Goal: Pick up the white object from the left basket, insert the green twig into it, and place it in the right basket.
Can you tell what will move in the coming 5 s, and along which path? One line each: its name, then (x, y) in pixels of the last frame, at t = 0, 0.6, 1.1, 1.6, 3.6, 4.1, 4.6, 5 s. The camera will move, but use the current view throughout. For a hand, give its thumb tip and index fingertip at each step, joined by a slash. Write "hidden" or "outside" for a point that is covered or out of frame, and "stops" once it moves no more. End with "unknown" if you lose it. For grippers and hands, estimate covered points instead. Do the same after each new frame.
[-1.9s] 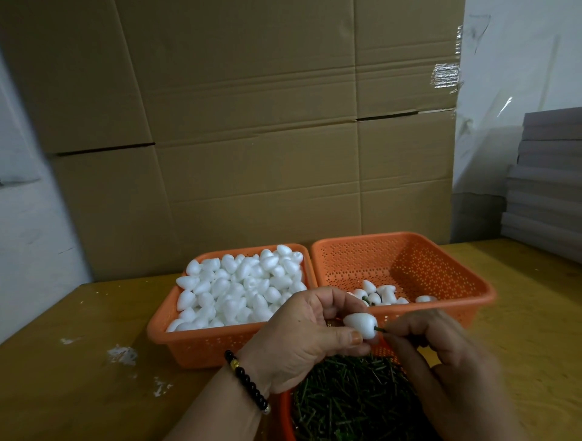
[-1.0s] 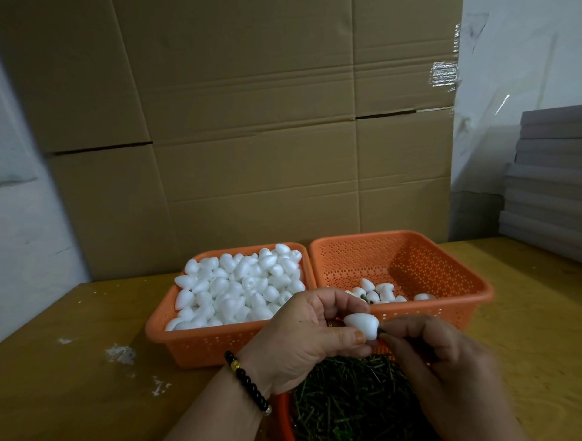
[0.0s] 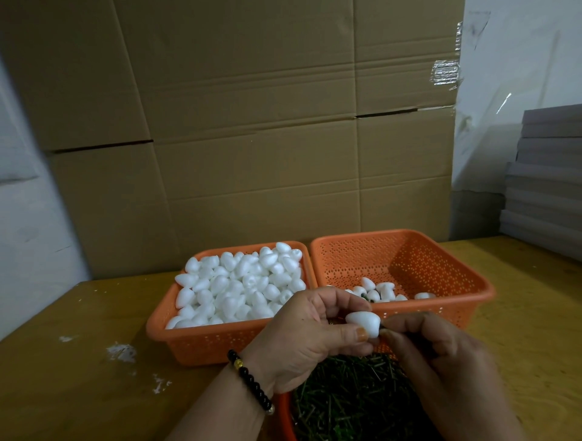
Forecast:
white foam bud: (364, 324) (358, 308) (340, 284) (339, 280) hidden hidden hidden hidden
green twig: (382, 328) (375, 309) (354, 279) hidden hidden hidden hidden hidden
left hand: (368, 333)/(372, 310) (360, 312)/(365, 295) (337, 288)/(342, 277) (333, 301)/(337, 282) (246, 298)/(240, 310) (235, 304)/(243, 311) (246, 301)/(244, 280) (289, 310)/(293, 288)
right hand: (381, 340)/(378, 329) (383, 347)/(389, 293) (379, 349)/(381, 301) (378, 353)/(380, 306) unknown

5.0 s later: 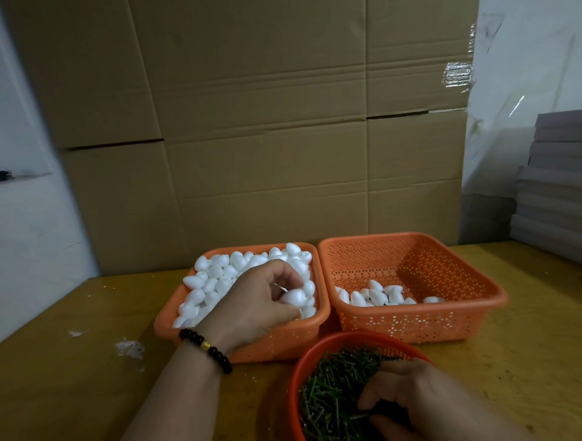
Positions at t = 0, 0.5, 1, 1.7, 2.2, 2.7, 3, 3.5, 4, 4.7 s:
white foam bud: (293, 298) (334, 305) (348, 305) (337, 295) (344, 291) (352, 290) (352, 291) (372, 306) (379, 317) (381, 320)
green twig: (361, 416) (364, 412) (370, 404) hidden hidden (374, 348) (387, 333) (395, 318) (396, 324) (399, 327)
left hand: (298, 311)/(302, 289) (332, 316)/(349, 295) (348, 317)/(351, 291) (343, 303)/(353, 279) (346, 299)/(356, 282) (351, 286)/(376, 291) (350, 288)/(367, 293) (372, 308)/(388, 312) (389, 323)/(394, 314) (391, 323)/(395, 317)
right hand: (368, 417)/(347, 389) (370, 419)/(352, 389) (373, 419)/(365, 384) (375, 393)/(356, 362) (378, 372)/(367, 337) (382, 356)/(378, 346) (399, 345)/(398, 339) (404, 333)/(405, 318) (405, 333)/(399, 324) (400, 334)/(398, 328)

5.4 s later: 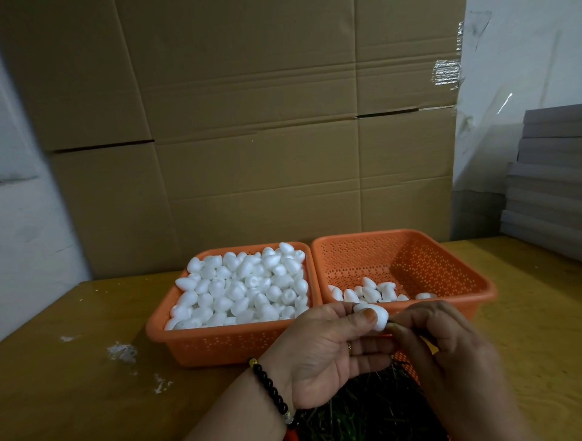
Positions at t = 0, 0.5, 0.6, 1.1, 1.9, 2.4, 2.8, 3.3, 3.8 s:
white foam bud: (373, 316) (369, 314) (369, 314) (371, 314) (346, 285) (330, 276) (333, 277) (333, 280) (334, 270)
green twig: (390, 323) (387, 319) (387, 319) (387, 318) (361, 289) (343, 265) (346, 267) (348, 271) (346, 256)
left hand: (384, 319)/(386, 315) (379, 315)/(382, 309) (379, 313)/(382, 308) (374, 312)/(386, 318) (345, 289)/(361, 283) (332, 283)/(335, 271) (333, 288)/(337, 271) (334, 294)/(331, 269) (329, 270)/(345, 270)
right hand: (393, 329)/(390, 325) (382, 328)/(388, 317) (380, 330)/(385, 316) (394, 329)/(389, 322) (385, 337)/(393, 298) (377, 344)/(387, 305) (375, 346)/(388, 307) (376, 348)/(386, 308) (371, 341)/(385, 310)

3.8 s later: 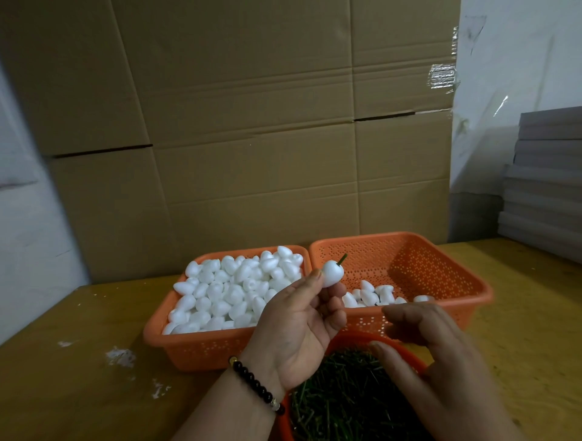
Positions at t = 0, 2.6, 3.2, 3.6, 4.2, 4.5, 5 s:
white foam bud: hidden (271, 281) (289, 262) (296, 263) (297, 265) (302, 270) (316, 274)
left hand: (325, 273)/(342, 274) (274, 283)/(275, 280) (289, 269)/(307, 252) (294, 263)/(314, 263) (298, 258)/(315, 259) (312, 274)/(304, 265) (327, 280)/(319, 265)
right hand: (367, 345)/(381, 314) (352, 398)/(343, 384) (368, 414)/(350, 395) (372, 412)/(354, 397) (375, 400)/(361, 390) (374, 400)/(362, 395) (360, 403)/(354, 393)

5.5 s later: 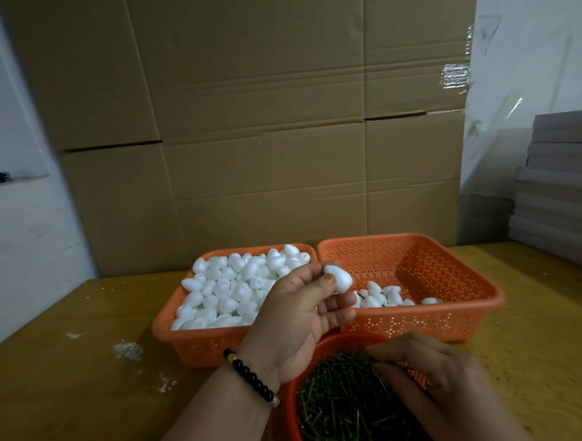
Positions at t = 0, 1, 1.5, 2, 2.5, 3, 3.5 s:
white foam bud: (338, 278) (374, 315) (380, 319) (379, 320) (374, 315) (356, 296) (345, 285)
green twig: hidden (396, 324) (397, 326) (395, 327) (395, 323) (373, 295) (356, 274)
left hand: (336, 277)/(346, 268) (380, 316)/(389, 309) (385, 319)/(395, 316) (383, 321)/(390, 312) (380, 317)/(389, 311) (359, 301)/(363, 285) (349, 294)/(348, 280)
right hand: (376, 370)/(366, 355) (402, 335)/(404, 329) (401, 336)/(400, 329) (399, 337)/(396, 332) (393, 345)/(398, 318) (393, 347)/(404, 321) (388, 349)/(399, 324)

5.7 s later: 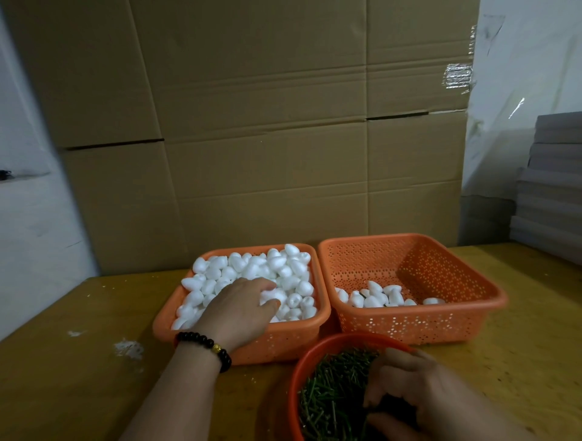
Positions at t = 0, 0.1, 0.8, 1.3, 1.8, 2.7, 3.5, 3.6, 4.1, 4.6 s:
white foam bud: hidden (269, 288) (305, 274) (334, 289) (333, 288) (360, 305) (381, 322) stops

